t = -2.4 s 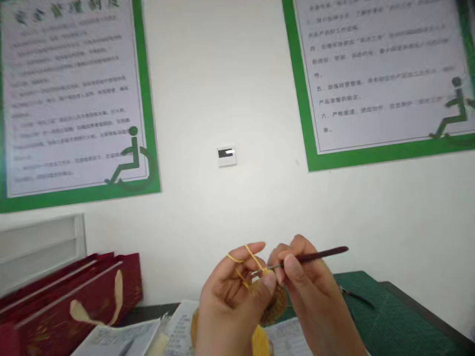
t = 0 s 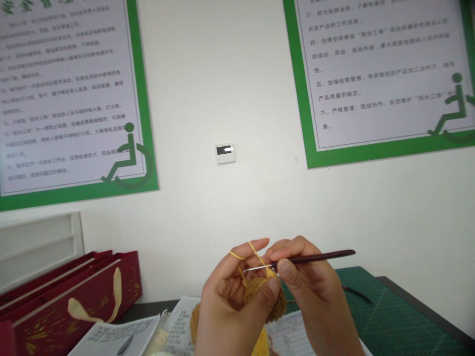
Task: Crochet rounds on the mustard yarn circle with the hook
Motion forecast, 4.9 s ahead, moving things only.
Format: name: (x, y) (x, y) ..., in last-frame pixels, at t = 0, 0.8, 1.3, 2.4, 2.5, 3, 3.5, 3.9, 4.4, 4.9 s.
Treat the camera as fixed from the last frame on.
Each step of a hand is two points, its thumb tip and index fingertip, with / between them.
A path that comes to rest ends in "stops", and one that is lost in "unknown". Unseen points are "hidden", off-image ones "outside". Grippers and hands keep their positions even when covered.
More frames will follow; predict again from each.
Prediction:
crochet hook with dark red handle: (300, 260) (305, 249) (334, 245) (301, 297) (312, 302) (290, 250) (310, 275) (299, 299) (309, 258) (307, 262)
mustard crocheted circle with yellow working yarn: (266, 299) (272, 313) (271, 317) (268, 297) (268, 300) (263, 303) (258, 297) (269, 318) (259, 322) (256, 301)
left hand: (284, 272)/(265, 244) (284, 279)/(269, 252) (288, 282)/(275, 256) (282, 271)/(260, 239) (280, 269)/(258, 236) (285, 274)/(269, 252) (278, 272)/(259, 245) (293, 293)/(274, 251) (283, 299)/(273, 273) (281, 275)/(264, 249)
right hand: (279, 260)/(275, 264) (299, 246)/(290, 256) (328, 252)/(313, 259) (292, 277)/(283, 285) (291, 281)/(284, 284) (283, 237)/(286, 266) (286, 273)/(287, 274) (294, 287)/(287, 310) (310, 248)/(300, 271) (283, 266)/(283, 267)

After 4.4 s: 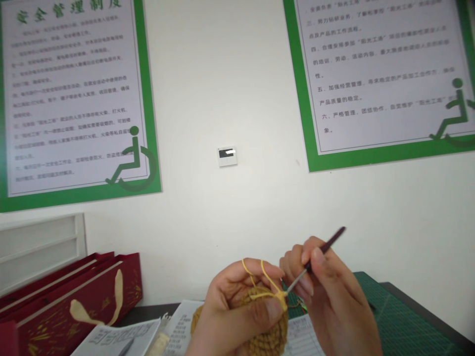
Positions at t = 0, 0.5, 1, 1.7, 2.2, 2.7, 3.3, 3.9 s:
crochet hook with dark red handle: (313, 261) (311, 265) (323, 250) (335, 251) (365, 276) (309, 317) (316, 304) (364, 275)
mustard crocheted circle with yellow working yarn: (264, 323) (261, 303) (266, 307) (268, 308) (267, 308) (271, 315) (284, 307) (264, 295)
left hand: (288, 301)/(278, 275) (286, 277)/(268, 252) (287, 284)/(269, 261) (291, 288)/(271, 261) (293, 289)/(273, 261) (292, 295)/(272, 262) (292, 285)/(276, 252) (291, 272)/(268, 253)
right hand: (314, 251)/(304, 274) (287, 268)/(288, 270) (315, 256)/(306, 258) (324, 258)/(313, 260) (325, 283)/(315, 280) (307, 290)/(290, 308) (306, 293)/(303, 293) (326, 269)/(314, 272)

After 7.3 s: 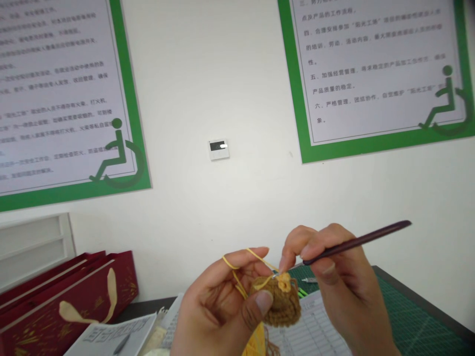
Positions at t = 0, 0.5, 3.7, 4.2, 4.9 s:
crochet hook with dark red handle: (340, 248) (339, 249) (309, 298) (299, 310) (314, 304)
mustard crocheted circle with yellow working yarn: (279, 301) (279, 300) hidden (272, 285) (274, 290)
right hand: (322, 257)/(308, 259) (325, 258)/(309, 262) (286, 290)/(277, 285) (276, 295)/(265, 294) (289, 282)/(278, 285)

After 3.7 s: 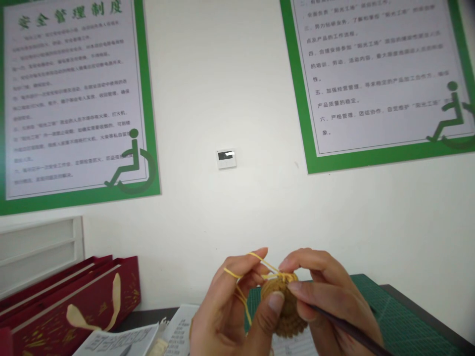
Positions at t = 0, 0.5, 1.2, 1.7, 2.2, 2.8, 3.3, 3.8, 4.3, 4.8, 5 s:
crochet hook with dark red handle: (321, 311) (310, 321) (326, 315) (335, 305) (300, 307) (341, 286) (326, 276) (305, 259) (304, 269) (309, 276) (309, 278)
mustard crocheted circle with yellow working yarn: hidden (284, 296) (286, 300) (284, 302) (281, 297) (276, 297) (275, 304) (275, 315) (274, 303) (276, 308) (273, 313)
right hand: (297, 302)/(289, 295) (287, 306)/(278, 303) (301, 292)/(290, 295) (297, 296)/(294, 301) (290, 286)/(285, 302) (321, 280)/(311, 279) (320, 277)/(305, 278) (305, 253)/(294, 274) (293, 273)/(285, 274) (290, 279)/(283, 278) (290, 280)/(285, 282)

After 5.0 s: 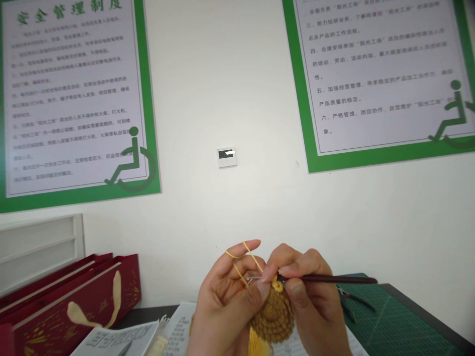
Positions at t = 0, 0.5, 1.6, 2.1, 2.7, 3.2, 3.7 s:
crochet hook with dark red handle: (310, 278) (308, 280) (307, 265) (312, 271) (310, 266) (320, 266) (317, 270)
mustard crocheted circle with yellow working yarn: (273, 312) (272, 303) (272, 315) (278, 332) (272, 301) (279, 298) (285, 300)
left hand: (272, 276)/(258, 244) (273, 275)/(254, 239) (281, 304)/(259, 231) (289, 332)/(278, 258) (283, 284)/(262, 244) (276, 274)/(255, 243) (277, 273)/(255, 242)
right hand: (291, 280)/(286, 281) (289, 278)/(282, 281) (312, 263)/(296, 277) (318, 254)/(305, 277) (295, 268)/(288, 271) (305, 268)/(298, 269) (303, 269)/(295, 272)

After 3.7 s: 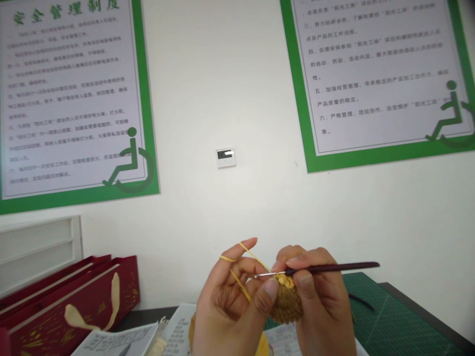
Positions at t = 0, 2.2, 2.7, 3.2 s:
crochet hook with dark red handle: (315, 269) (305, 310) (302, 309) (308, 313)
mustard crocheted circle with yellow working yarn: (284, 300) (279, 319) hidden hidden
left hand: (276, 273)/(254, 242) (273, 287)/(242, 231) unknown
right hand: (302, 269)/(294, 271) (298, 300)/(290, 306) (303, 303)/(291, 318) (300, 305)/(293, 313)

